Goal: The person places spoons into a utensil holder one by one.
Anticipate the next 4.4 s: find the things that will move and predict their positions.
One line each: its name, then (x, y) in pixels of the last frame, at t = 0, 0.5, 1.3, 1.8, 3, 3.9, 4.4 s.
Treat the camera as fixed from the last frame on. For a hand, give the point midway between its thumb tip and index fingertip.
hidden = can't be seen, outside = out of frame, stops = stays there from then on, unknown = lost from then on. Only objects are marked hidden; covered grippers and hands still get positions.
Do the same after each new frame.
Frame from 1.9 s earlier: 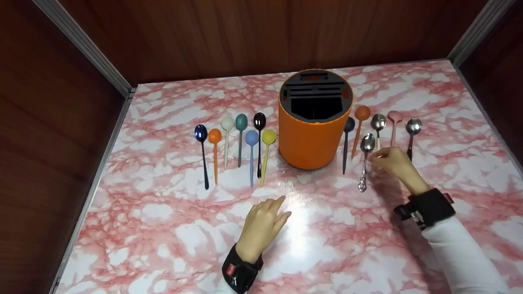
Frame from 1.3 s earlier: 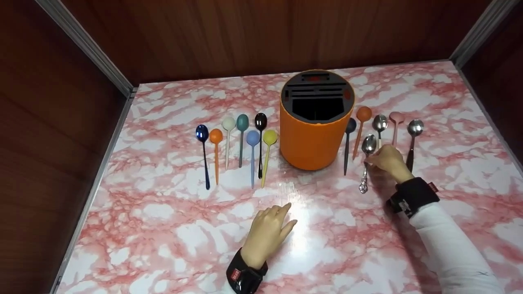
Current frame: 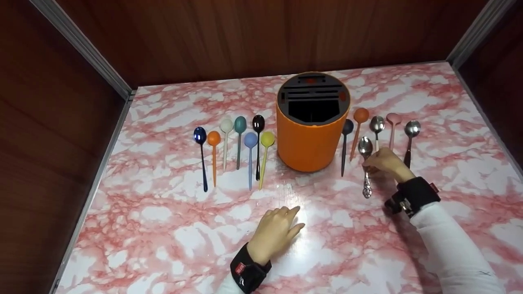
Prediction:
ornate silver spoon: (366, 167) (364, 171) (349, 182) (342, 185) (340, 185) (344, 173) (347, 159)
left hand: (306, 213) (319, 217) (334, 203) (338, 206) (338, 208) (340, 198) (340, 185)
right hand: (366, 163) (364, 167) (352, 177) (344, 179) (342, 178) (348, 165) (352, 151)

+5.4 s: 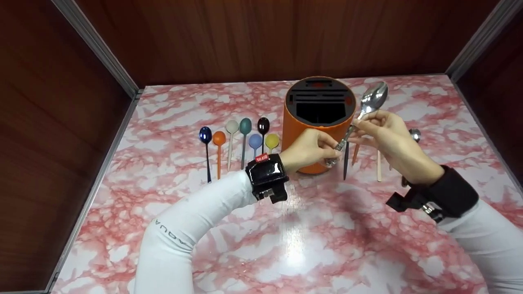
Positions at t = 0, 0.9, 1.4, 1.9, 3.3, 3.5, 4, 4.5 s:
ornate silver spoon: (355, 124) (360, 93) (367, 80) (367, 77) (347, 91) (344, 94) (339, 100) (334, 110)
left hand: (344, 152) (331, 127) (319, 142) (312, 162) (299, 181) (298, 183) (298, 189) (298, 191)
right hand: (360, 118) (363, 88) (370, 75) (370, 73) (348, 89) (346, 91) (341, 97) (340, 97)

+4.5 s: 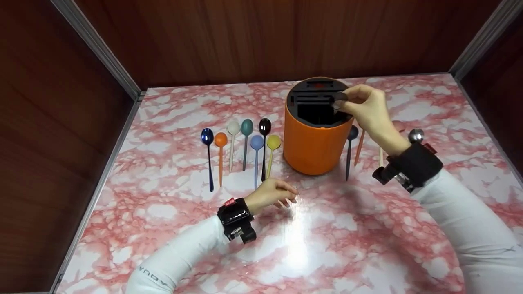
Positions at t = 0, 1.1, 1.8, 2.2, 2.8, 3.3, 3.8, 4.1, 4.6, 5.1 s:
left hand: (300, 193) (299, 194) (299, 194) (300, 194) (300, 196) (303, 195) (306, 197) (306, 199) stops
right hand: (342, 98) (359, 91) (377, 101) (381, 107) (386, 118) (385, 127) (383, 136) (387, 137) (388, 140) (385, 144)

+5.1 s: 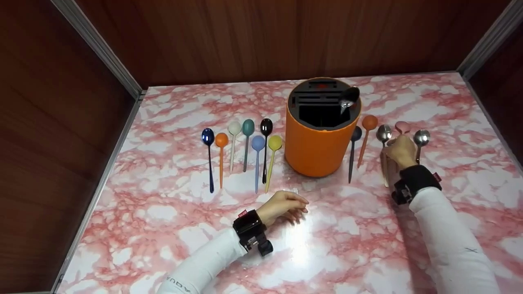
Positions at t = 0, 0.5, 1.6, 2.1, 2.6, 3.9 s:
steel spoon with cream handle: (386, 155) (385, 157) (372, 169) (358, 177) (351, 184) (344, 192)
left hand: (311, 203) (312, 202) (317, 202) (320, 202) (327, 203) (336, 212)
right hand: (390, 146) (388, 148) (377, 158) (363, 168) (355, 174) (352, 181)

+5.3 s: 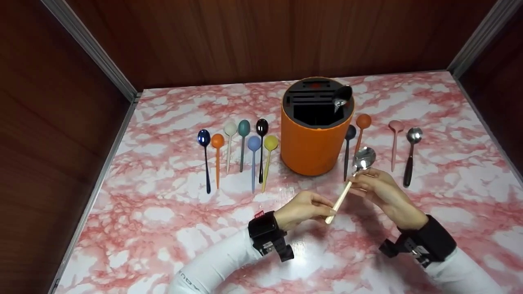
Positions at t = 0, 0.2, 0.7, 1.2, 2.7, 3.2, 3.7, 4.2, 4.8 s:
steel spoon with cream handle: (348, 186) (350, 182) (351, 170) (353, 160) (363, 119) (373, 101) (383, 81) (381, 79) (369, 88)
left hand: (340, 209) (341, 206) (341, 195) (342, 186) (332, 159) (327, 165) (319, 172) (314, 178) (313, 180)
right hand: (357, 173) (358, 168) (359, 156) (361, 145) (372, 109) (382, 93) (391, 76) (388, 74) (378, 81)

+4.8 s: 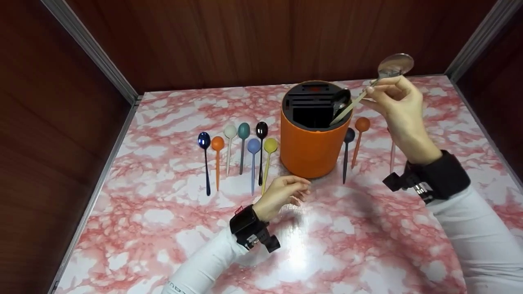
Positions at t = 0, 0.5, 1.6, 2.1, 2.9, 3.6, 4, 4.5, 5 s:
steel spoon with cream handle: (368, 91) (357, 101) (343, 115) stops
pink spoon: (392, 150) (392, 150) (392, 150) (392, 150) (392, 150) (392, 150) (392, 150) (388, 138) (387, 141)
left hand: (313, 182) (313, 185) (310, 188) (310, 189) (308, 191) (309, 196) (310, 198) stops
right hand: (376, 84) (362, 94) (360, 107) (371, 108) (388, 113) (391, 125) (398, 133) (396, 141) (398, 145)

